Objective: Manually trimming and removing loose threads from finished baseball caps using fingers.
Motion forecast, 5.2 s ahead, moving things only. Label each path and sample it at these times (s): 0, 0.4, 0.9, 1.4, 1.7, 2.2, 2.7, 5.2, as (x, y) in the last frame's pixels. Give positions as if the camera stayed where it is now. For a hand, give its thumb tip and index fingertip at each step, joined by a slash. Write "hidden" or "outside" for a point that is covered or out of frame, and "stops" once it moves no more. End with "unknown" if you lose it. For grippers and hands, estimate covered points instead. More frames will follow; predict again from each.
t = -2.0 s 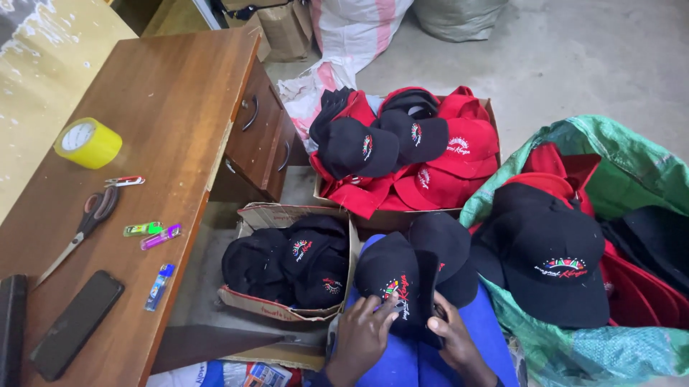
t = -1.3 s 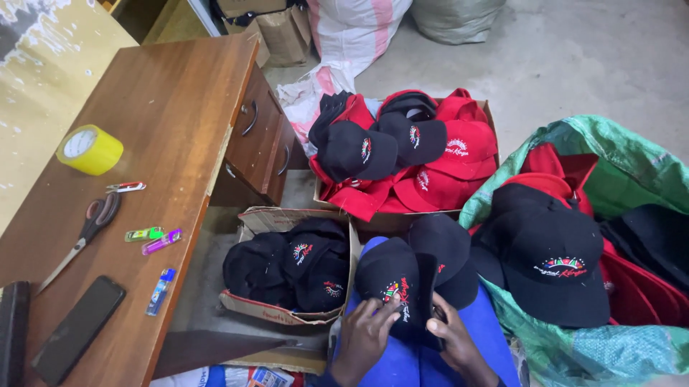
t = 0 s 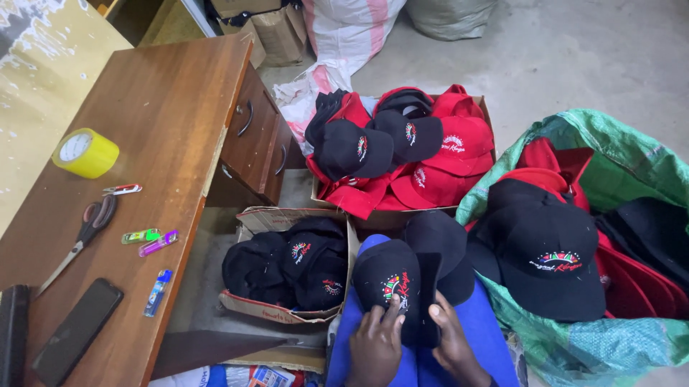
left hand: (400, 321)/(397, 299) (399, 320)/(396, 297) (402, 319)/(394, 297) (401, 317)/(396, 295) (398, 317)/(399, 296) (396, 318)/(399, 296) (401, 322)/(400, 301) (262, 285)/(231, 270)

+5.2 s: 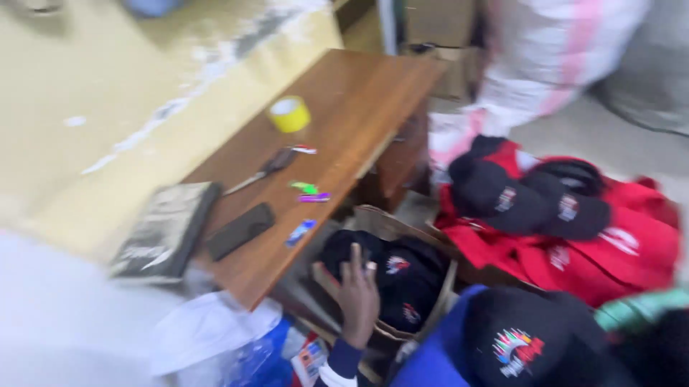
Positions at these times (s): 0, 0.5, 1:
purple thread snips: hidden (222, 290) (230, 273)
blue lighter: (300, 232) (300, 232) (399, 311)
left hand: (372, 270)/(354, 245) (255, 251)/(241, 238) (387, 311)/(393, 314)

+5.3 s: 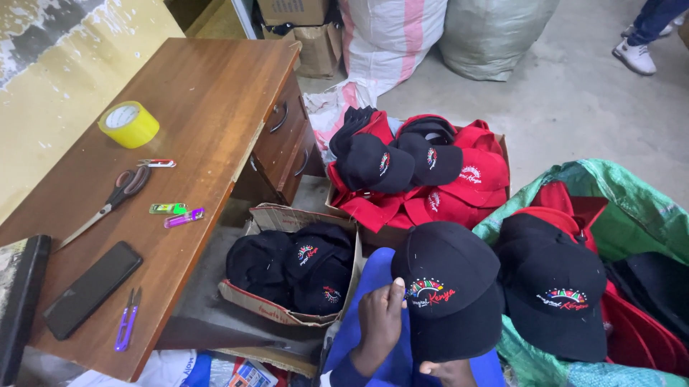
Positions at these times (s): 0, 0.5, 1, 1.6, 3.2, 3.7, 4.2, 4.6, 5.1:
black embroidered baseball cap: hidden hidden hidden (361, 248) (303, 252) stops
black embroidered baseball cap: hidden hidden (476, 274) (476, 274) (437, 315) (433, 309) (430, 303) (441, 294) (464, 281)
purple thread snips: (128, 319) (128, 319) (128, 319) (128, 319) (128, 319) (128, 319) (129, 316) (373, 317) (404, 312)
blue lighter: hidden hidden (395, 283) (318, 256) (389, 289) (179, 258) (173, 273) stops
left hand: (400, 284)/(401, 308) (398, 281)/(401, 307) (396, 279)/(405, 276) (329, 250)/(326, 251) (390, 296)/(389, 289) (184, 266)/(170, 250) (180, 338)/(180, 324) (378, 324)/(380, 298) (400, 321)/(410, 302)

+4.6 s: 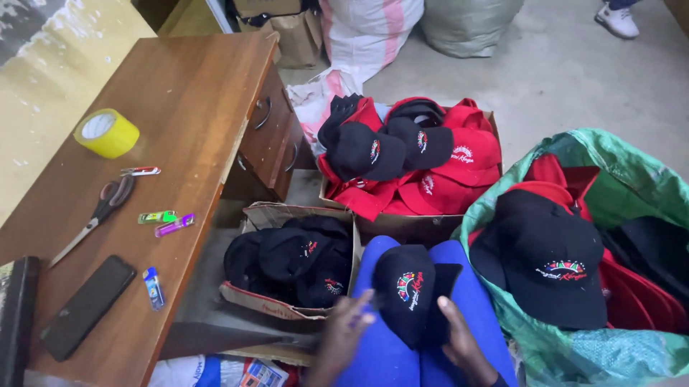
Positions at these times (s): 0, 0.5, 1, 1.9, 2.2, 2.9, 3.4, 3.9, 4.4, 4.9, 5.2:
black embroidered baseball cap: (413, 292) (435, 277) (433, 267) (435, 270) (436, 271) (436, 278) stops
purple thread snips: (363, 312) (391, 306) (396, 306) (397, 310) (400, 311) (397, 307) stops
left hand: (370, 318)/(371, 291) (392, 313)/(399, 293) (392, 316)/(406, 292) (394, 319)/(399, 297) (397, 321)/(405, 297) (397, 314)/(402, 294) (394, 315)/(400, 294) (393, 316)/(398, 294) (394, 317)/(400, 295) (397, 317)/(403, 299) (393, 313)/(398, 293)
right hand: (442, 302)/(424, 294) (442, 305)/(437, 281) (432, 317)/(440, 282) (449, 300)/(433, 282) (449, 298)/(430, 288) (453, 299)/(432, 288) (454, 299)/(432, 289) (458, 300)/(439, 295) (456, 297)/(434, 290) (455, 297)/(431, 288) (453, 300)/(428, 291)

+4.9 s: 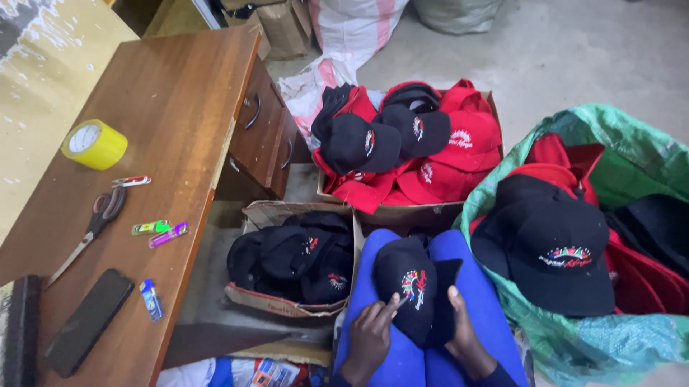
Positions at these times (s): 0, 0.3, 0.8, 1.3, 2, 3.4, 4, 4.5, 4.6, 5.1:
purple thread snips: (394, 306) (393, 301) (384, 298) (386, 297) (383, 299) (386, 301) (380, 299) (379, 300) (379, 300) (383, 296)
left hand: (392, 315)/(398, 297) (388, 311)/(392, 290) (377, 305)/(389, 285) (379, 306)/(391, 284) (379, 307)/(391, 285) (380, 308)/(395, 289) (381, 308)/(387, 287) (378, 310)/(388, 287) (383, 305)/(388, 287) (387, 307)/(388, 286)
right hand: (451, 291)/(428, 282) (449, 294)/(425, 285) (448, 297)/(429, 286) (449, 296)/(429, 289) (445, 303)/(432, 280) (446, 300)/(430, 279) (437, 318)/(435, 279) (436, 316)/(436, 279) (438, 317)/(433, 281) (444, 306)/(428, 287)

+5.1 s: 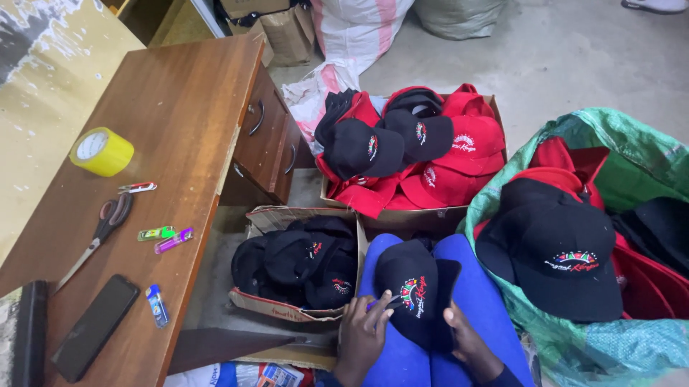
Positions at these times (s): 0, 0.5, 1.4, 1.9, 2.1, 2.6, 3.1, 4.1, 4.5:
right hand: (446, 313)/(429, 294) (440, 316)/(428, 287) (429, 340)/(432, 290) (429, 344)/(433, 291) (428, 348)/(429, 292) (436, 332)/(434, 285) (438, 326)/(430, 287) (432, 341)/(432, 289) (430, 343)/(432, 292)

